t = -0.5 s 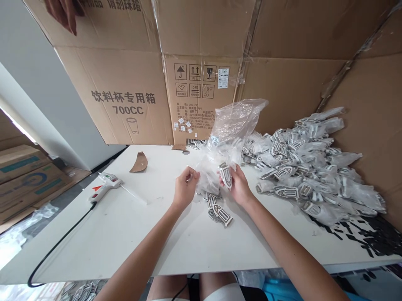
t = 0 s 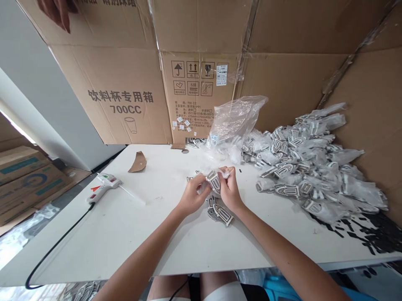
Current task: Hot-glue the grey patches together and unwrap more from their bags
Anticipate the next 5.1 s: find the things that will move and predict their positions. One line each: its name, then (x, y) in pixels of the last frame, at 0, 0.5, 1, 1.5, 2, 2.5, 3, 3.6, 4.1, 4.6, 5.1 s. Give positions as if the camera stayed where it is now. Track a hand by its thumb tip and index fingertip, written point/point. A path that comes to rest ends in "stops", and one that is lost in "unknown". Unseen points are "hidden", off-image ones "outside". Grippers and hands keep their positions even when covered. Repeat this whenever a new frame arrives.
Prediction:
grey arch-shaped patch: (214, 181) (217, 182) (215, 182) (216, 181) (213, 184) (209, 184) (213, 189) (215, 190) (215, 186) (211, 178) (212, 176)
bunch of small clear bags: (204, 184) hidden hidden hidden (205, 190) (205, 184) (208, 183) (208, 179) (212, 174) (208, 173) (210, 168)
left hand: (210, 184)/(212, 188) (214, 183)/(212, 185) (212, 180)/(214, 184) (212, 180)/(209, 186) (207, 181)/(206, 184) (202, 176)/(202, 180) (208, 178)/(208, 179) (212, 180)/(205, 172) (211, 179)/(205, 173) (204, 174)/(199, 169) (209, 169)/(215, 166)
right hand: (220, 171)/(225, 176) (223, 179)/(227, 176) (222, 179)/(219, 173) (225, 179)/(219, 174) (217, 179)/(216, 175) (217, 179)/(214, 176) (216, 176)/(217, 180) (215, 176)/(214, 179) (225, 168)/(224, 175) (256, 171)/(258, 168) (260, 173)/(259, 171)

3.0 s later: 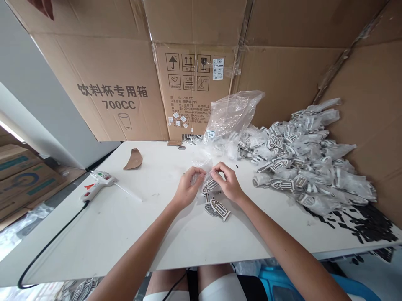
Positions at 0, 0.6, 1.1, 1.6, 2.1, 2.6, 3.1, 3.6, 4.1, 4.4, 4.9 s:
grey arch-shaped patch: (210, 186) (212, 187) (212, 183) (208, 175) (209, 173) (221, 165) (227, 183) (234, 188) stops
grey arch-shaped patch: hidden hidden hidden hidden hidden hidden (242, 160) (231, 157) stops
bunch of small clear bags: (205, 180) (205, 176) (209, 171) (205, 170) (206, 165) (220, 159) (218, 163) (216, 166) stops
left hand: (204, 175)/(205, 177) (209, 177)/(202, 169) (208, 176)/(202, 171) (200, 171)/(196, 167) (206, 166)/(212, 163) (220, 154)/(224, 152) (210, 154)/(213, 147) (211, 154)/(218, 159) (225, 156)/(226, 157) (219, 155)/(222, 155) (230, 158)/(227, 160)
right hand: (213, 173)/(214, 177) (212, 173)/(210, 176) (222, 165)/(221, 172) (252, 168)/(255, 164) (257, 170)/(255, 168) (250, 160)/(248, 158) (238, 161)/(246, 150) (234, 159)/(239, 156) (233, 158)/(232, 156) (233, 157)/(233, 156) (231, 160)/(230, 158)

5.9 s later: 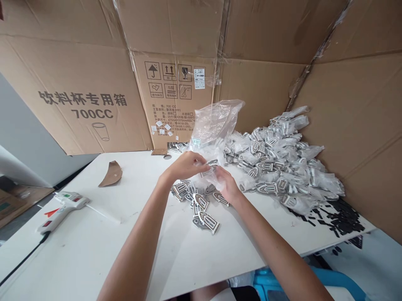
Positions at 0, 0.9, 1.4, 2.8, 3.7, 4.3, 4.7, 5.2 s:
grey arch-shaped patch: (212, 165) (211, 171) (205, 173) (212, 193) (212, 193) hidden hidden hidden
grey arch-shaped patch: hidden hidden hidden (238, 163) (230, 161) (218, 159) (218, 162) (214, 161)
bunch of small clear bags: (202, 179) (201, 180) (203, 179) (204, 170) (205, 171) (202, 176) stops
left hand: (209, 167)/(207, 170) (210, 166)/(209, 170) (203, 169)/(200, 171) (191, 158)/(193, 153) (191, 161)/(198, 166) (215, 165)/(216, 168) (212, 166)/(209, 166) (211, 163)/(210, 167)
right hand: (216, 168)/(214, 170) (214, 170)/(214, 168) (217, 166)/(215, 172) (232, 168)/(233, 164) (233, 162)/(239, 146) (219, 169)/(232, 151) (215, 168)/(218, 173) (212, 168)/(209, 165)

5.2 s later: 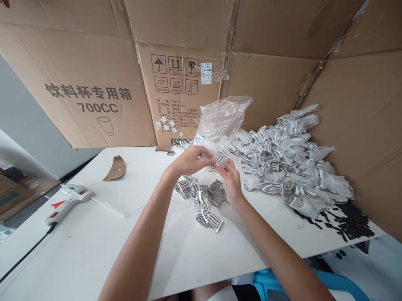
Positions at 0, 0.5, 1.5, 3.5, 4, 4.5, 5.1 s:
grey arch-shaped patch: (219, 158) (213, 164) (207, 163) hidden hidden hidden hidden
grey arch-shaped patch: hidden hidden (229, 173) (219, 166) (217, 167) (208, 156) (194, 170)
bunch of small clear bags: (206, 173) (203, 174) (210, 169) hidden (206, 177) (205, 169) (199, 167)
left hand: (217, 161)/(215, 165) (207, 164)/(205, 166) (204, 159)/(201, 163) unknown
right hand: (217, 166)/(214, 162) (210, 170)/(210, 173) (233, 175)/(229, 170) (224, 164)/(229, 167) (220, 167)/(226, 170) (218, 174)/(217, 168) (211, 180)/(208, 172)

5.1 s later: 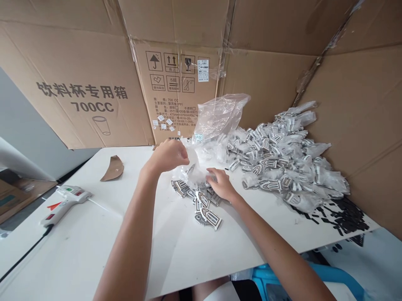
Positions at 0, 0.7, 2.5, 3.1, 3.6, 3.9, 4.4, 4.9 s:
large clear plastic bag with label: (220, 118) (220, 118) (217, 120) (197, 101) (202, 127) stops
bunch of small clear bags: (197, 166) (196, 159) (188, 174) (185, 174) (184, 178) (186, 179) (188, 177) (190, 170)
left hand: (185, 162)/(185, 162) (181, 149)/(181, 148) (183, 166)/(181, 167) (178, 169)/(176, 170) (178, 171)/(178, 169) (178, 172)/(178, 171) (180, 173)/(180, 171) (181, 167)/(181, 167)
right hand: (208, 178)/(205, 171) (211, 175)/(208, 176) (225, 136)/(217, 142) (205, 102)/(193, 106) (201, 148)/(203, 151) (200, 157)/(203, 149) (205, 160)/(208, 155) (214, 157)/(216, 158)

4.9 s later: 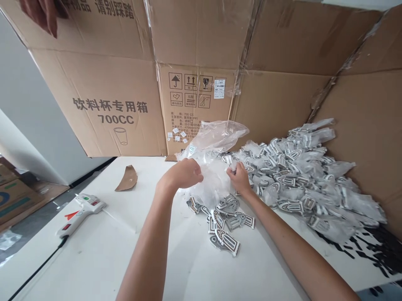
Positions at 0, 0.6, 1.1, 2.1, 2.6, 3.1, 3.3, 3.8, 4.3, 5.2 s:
grey arch-shaped patch: (231, 164) (244, 169) (238, 178) (242, 171) (240, 170) (237, 172) (236, 172) (239, 172) (233, 179) (227, 177)
grey patch in small clear bag: hidden (228, 179) (223, 194) (228, 178) (225, 172) (222, 171) (220, 173) (218, 171) (220, 182) hidden
bunch of small clear bags: (209, 183) (211, 172) (211, 172) (217, 176) (214, 179) (214, 180) (214, 179) (220, 180) (216, 178) (217, 185)
left hand: (200, 180)/(199, 179) (197, 168)/(205, 161) (200, 165)/(203, 164) (226, 176)/(226, 180) (219, 171)/(219, 177) (223, 169)/(219, 174) (220, 168)/(218, 173) (213, 166)/(211, 170) (221, 171)/(219, 175) (224, 170)/(221, 174)
right hand: (229, 169)/(231, 171) (247, 170)/(244, 168) (241, 180)/(235, 180) (244, 171)/(239, 169) (242, 172)/(238, 170) (240, 174)/(237, 172) (240, 174)/(236, 173) (243, 175)/(239, 171) (236, 183)/(230, 178) (232, 181)/(230, 178)

